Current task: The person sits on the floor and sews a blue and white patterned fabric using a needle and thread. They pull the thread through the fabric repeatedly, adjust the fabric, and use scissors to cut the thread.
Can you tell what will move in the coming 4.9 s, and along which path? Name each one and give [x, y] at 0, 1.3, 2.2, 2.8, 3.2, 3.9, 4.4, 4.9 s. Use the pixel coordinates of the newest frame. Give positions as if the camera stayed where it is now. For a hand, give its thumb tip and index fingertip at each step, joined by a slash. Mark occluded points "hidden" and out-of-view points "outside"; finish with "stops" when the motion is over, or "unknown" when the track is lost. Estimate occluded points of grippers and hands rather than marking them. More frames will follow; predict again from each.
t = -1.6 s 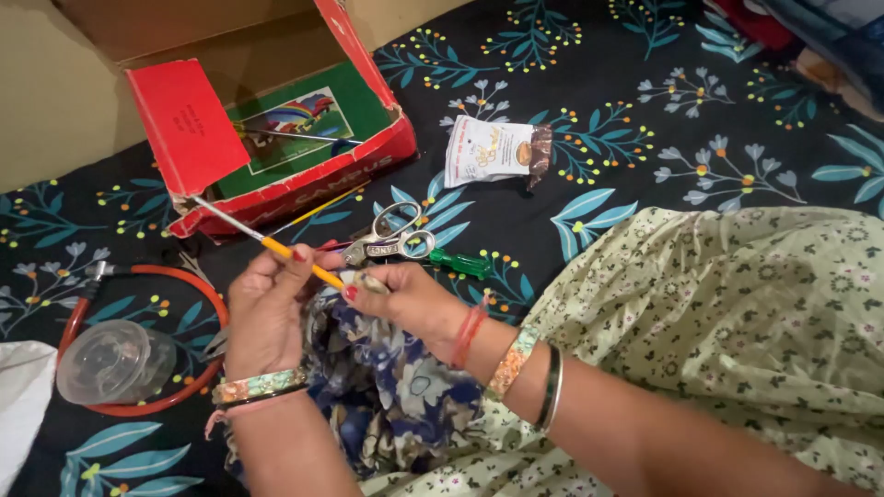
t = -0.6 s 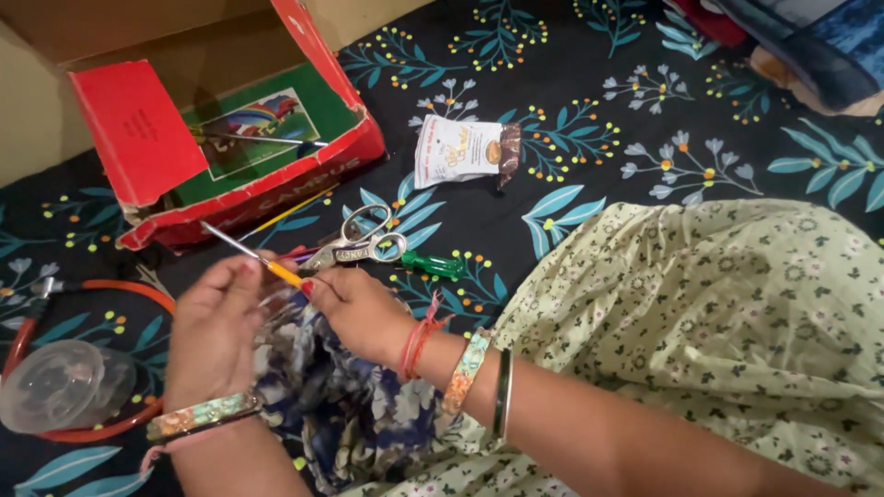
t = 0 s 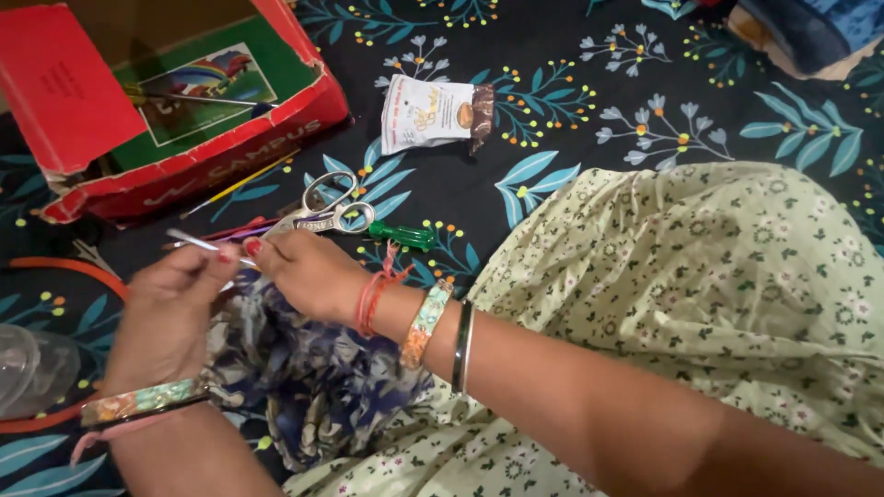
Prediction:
yellow-sleeved metal screwdriver shaft: [243, 261] [220, 249] [288, 228] [306, 256] [309, 253] [303, 265] [303, 245] [312, 250]
blue and white floral cloth: [315, 373] [331, 366] [339, 328] [343, 324] [345, 330] [344, 311] [348, 301] [348, 301]
left hand: [224, 249]/[240, 250] [183, 232]/[196, 234] [275, 239]/[283, 238] [306, 246]/[315, 247] [296, 261]/[303, 268] [284, 275]/[295, 281] [292, 245]/[307, 253] [300, 254]/[314, 264]
right hand: [253, 245]/[278, 276] [299, 250]/[326, 280] [348, 234]/[337, 213] [337, 227]/[331, 226] [349, 223]/[341, 222] [392, 185]/[387, 187] [343, 234]/[333, 221] [352, 217]/[345, 218]

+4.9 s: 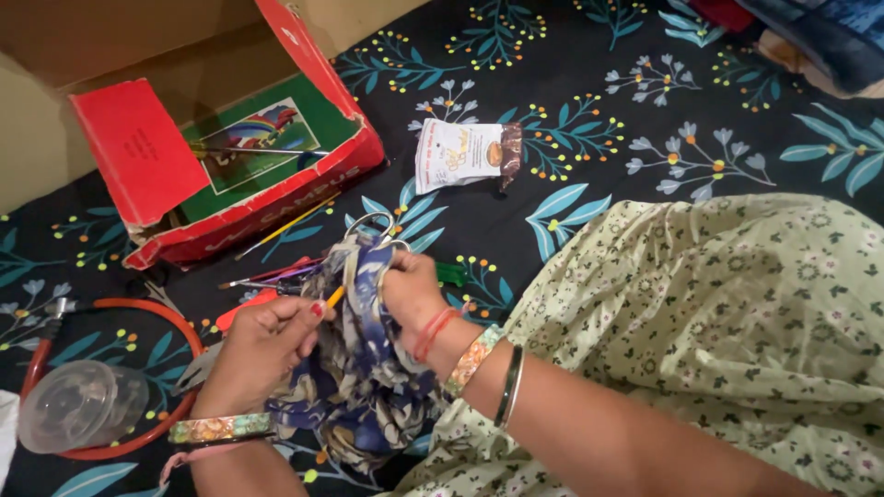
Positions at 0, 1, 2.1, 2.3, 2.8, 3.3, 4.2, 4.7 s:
yellow-sleeved metal screwdriver shaft: [330, 302] [311, 305] [298, 317] [264, 315] [285, 324] [294, 315] [299, 330] [306, 321]
blue and white floral cloth: [362, 352] [357, 350] [358, 353] [353, 355] [358, 373] stops
left hand: [319, 307]/[332, 315] [295, 311]/[317, 320] [286, 323]/[306, 325] [254, 315]/[275, 315] [279, 319]/[300, 322] [289, 309]/[310, 312] [294, 312]/[314, 327] [308, 314]/[318, 324]
right hand: [366, 267]/[359, 269] [384, 245]/[372, 242] [385, 240]/[380, 254] [399, 255]/[393, 248] [340, 228]/[333, 229] [350, 223]/[343, 234] [342, 250]/[332, 249] [343, 255]/[337, 233]

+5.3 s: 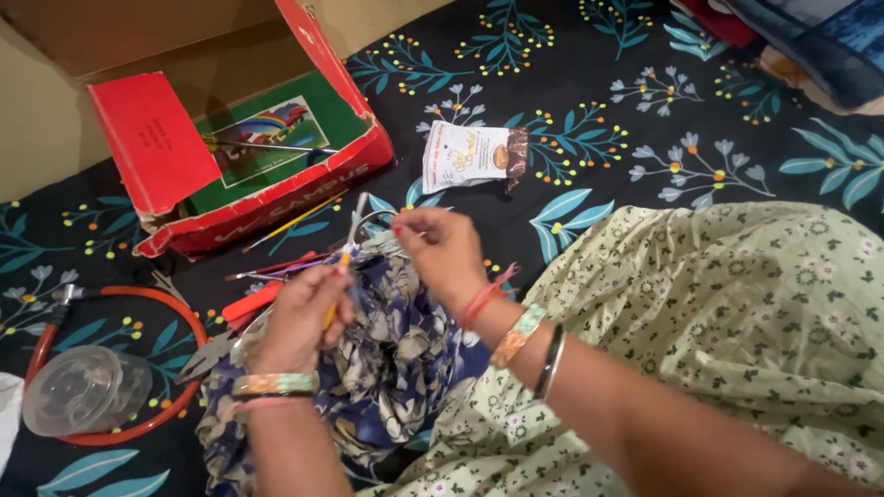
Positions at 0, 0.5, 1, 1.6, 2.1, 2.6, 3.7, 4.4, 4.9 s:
yellow-sleeved metal screwdriver shaft: [337, 290] [414, 285] [254, 270] [388, 263] [444, 223] stops
blue and white floral cloth: [373, 359] [332, 330] [334, 285] [321, 292] [321, 292] [334, 312] [357, 276] [368, 269] [359, 272]
green screwdriver handle: hidden hidden [438, 255] [453, 195] [437, 200] [397, 237] [410, 230] [424, 224] [404, 224]
left hand: [341, 278]/[350, 284] [431, 295]/[408, 268] [279, 261]/[257, 260] [392, 250]/[397, 234] [392, 244]/[380, 223] [322, 273]/[305, 268] [396, 232]/[396, 226] [413, 231]/[408, 236] [397, 231]/[391, 238]
right hand: [397, 229]/[394, 224] [485, 240]/[477, 229] [449, 269]/[449, 239] [457, 210]/[452, 209] [443, 214]/[436, 210] [411, 249]/[402, 243] [407, 236]/[395, 238] [425, 233]/[409, 232] [418, 238]/[403, 232]

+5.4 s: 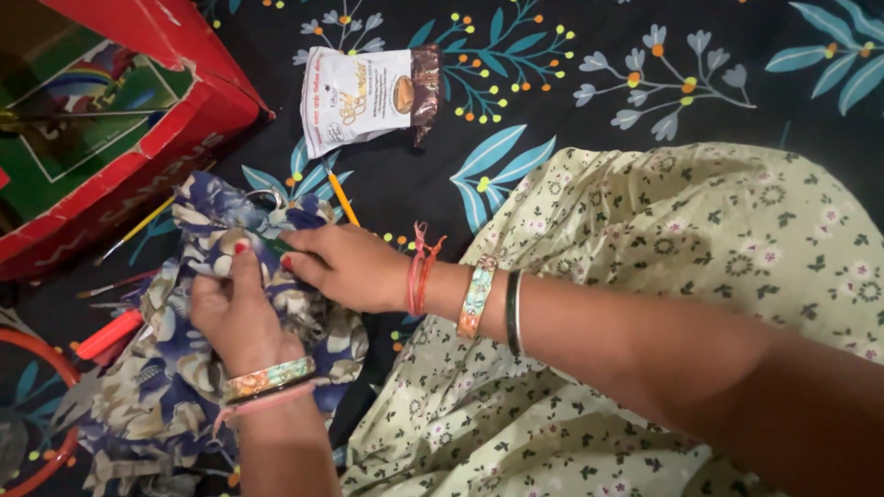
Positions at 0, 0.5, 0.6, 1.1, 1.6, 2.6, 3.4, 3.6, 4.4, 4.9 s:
blue and white floral cloth: [221, 331] [229, 322] [227, 318] [234, 317] [233, 307] [248, 323] [229, 329] [228, 327] [242, 312] [250, 317]
green screwdriver handle: [280, 248] [281, 249] [284, 250] [298, 239] [303, 245] [303, 234] [287, 258] [292, 242] [300, 242] [285, 223]
left hand: [246, 244]/[244, 236] [240, 233]/[268, 247] [243, 236]/[272, 247] [269, 232]/[287, 235] [262, 228]/[287, 238] [170, 248]/[231, 236] [226, 229]/[256, 230] [228, 230]/[257, 228] [223, 232]/[278, 232] [221, 246]/[259, 225]
right hand: [285, 261]/[279, 236] [290, 243]/[278, 258] [295, 234]/[294, 263] [294, 242]/[309, 252] [305, 222]/[312, 268] [324, 223]/[323, 259] [295, 230]/[323, 270] [303, 217]/[324, 258] [316, 225]/[321, 268] [299, 214]/[288, 239]

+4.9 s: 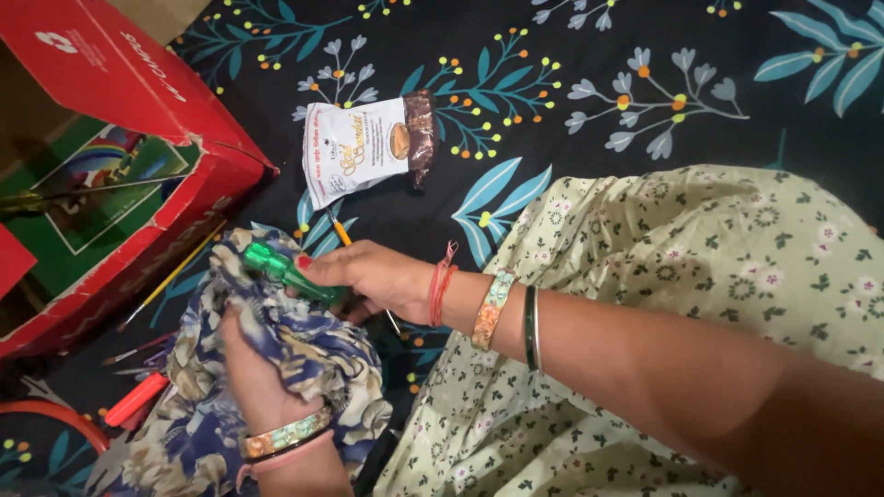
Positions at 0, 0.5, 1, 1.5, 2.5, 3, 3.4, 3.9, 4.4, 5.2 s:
blue and white floral cloth: [262, 366] [242, 385] [262, 382] [250, 397] [265, 367] [273, 365] [272, 365] [282, 366] [261, 388] [273, 377]
green screwdriver handle: [290, 273] [298, 272] [320, 256] [319, 254] [295, 280] [299, 281] [296, 273] [315, 269] [307, 296] [309, 272]
left hand: [232, 299]/[266, 276] [282, 292]/[272, 277] [314, 305]/[310, 288] [316, 304]/[311, 289] [255, 307]/[238, 278] [281, 297]/[283, 276] [296, 303]/[292, 282] [302, 305]/[293, 278] [290, 296]/[281, 286] [247, 305]/[273, 285]
right hand: [303, 265]/[294, 287] [306, 278]/[306, 287] [318, 259]/[329, 270] [319, 264]/[329, 271] [307, 290]/[294, 292] [312, 290]/[302, 292] [316, 297]/[303, 294] [320, 285]/[322, 272] [311, 319]/[311, 311] [314, 275]/[287, 266]

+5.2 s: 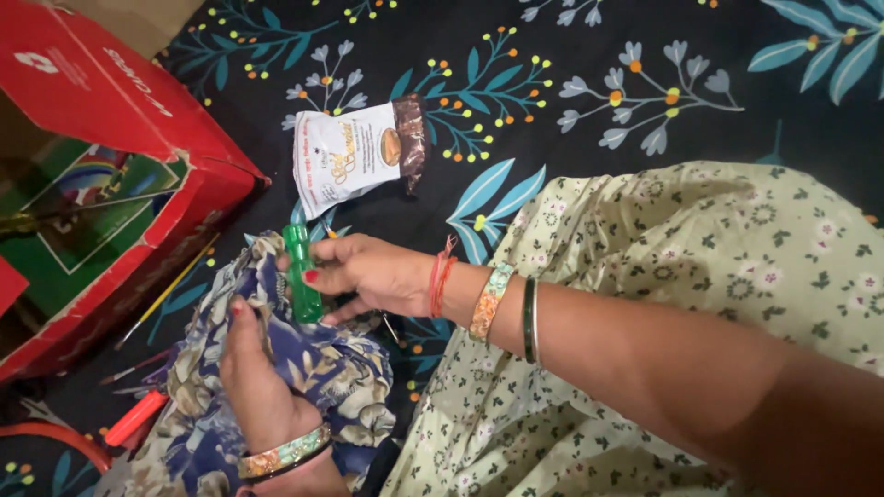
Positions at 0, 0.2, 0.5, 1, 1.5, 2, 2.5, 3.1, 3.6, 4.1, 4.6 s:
left hand: [240, 308]/[266, 288] [247, 314]/[255, 288] [286, 306]/[279, 281] [303, 302]/[294, 288] [309, 307]/[295, 287] [283, 294]/[284, 286] [288, 303]/[278, 291] [287, 325]/[264, 288] [235, 317]/[262, 294] [289, 312]/[271, 281] [293, 308]/[277, 289]
right hand: [306, 276]/[279, 269] [309, 284]/[280, 269] [315, 289]/[282, 269] [322, 310]/[288, 293] [318, 289]/[301, 275] [311, 313]/[288, 297] [318, 287]/[293, 272] [313, 265]/[285, 258] [309, 281]/[283, 272] [305, 276]/[283, 268] [308, 301]/[285, 277]

